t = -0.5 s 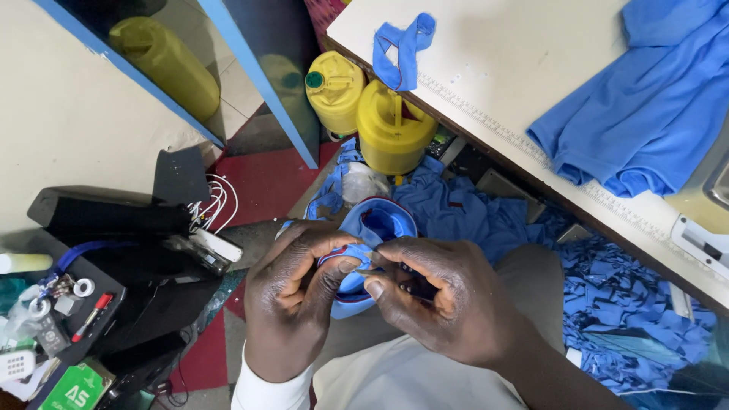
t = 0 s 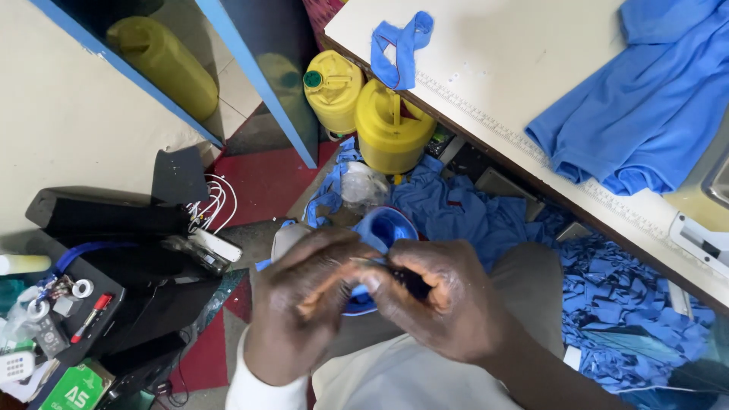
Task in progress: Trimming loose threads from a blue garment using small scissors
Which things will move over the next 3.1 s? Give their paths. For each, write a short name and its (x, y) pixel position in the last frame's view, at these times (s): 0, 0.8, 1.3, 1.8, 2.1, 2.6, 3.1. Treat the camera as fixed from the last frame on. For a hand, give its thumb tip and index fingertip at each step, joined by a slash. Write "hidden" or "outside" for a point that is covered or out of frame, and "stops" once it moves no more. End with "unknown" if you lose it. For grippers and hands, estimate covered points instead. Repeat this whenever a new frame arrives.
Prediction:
blue garment with red trim: (376, 241) (356, 237) (358, 237) (365, 245) (364, 244) (384, 266) (358, 263)
small scissors: (396, 273) (383, 271) (385, 269) (386, 272) (383, 275) (460, 155) (494, 102)
left hand: (361, 268)/(378, 252) (340, 248)/(340, 231) (343, 247)/(345, 232) (348, 253)/(352, 233) (348, 254)/(352, 233) (372, 243)/(385, 235) (292, 242)/(318, 242)
right hand: (365, 278)/(393, 300) (372, 281)/(360, 250) (374, 279)/(363, 254) (374, 279)/(369, 265) (373, 286)/(366, 263) (420, 255)/(416, 287) (491, 108)/(502, 91)

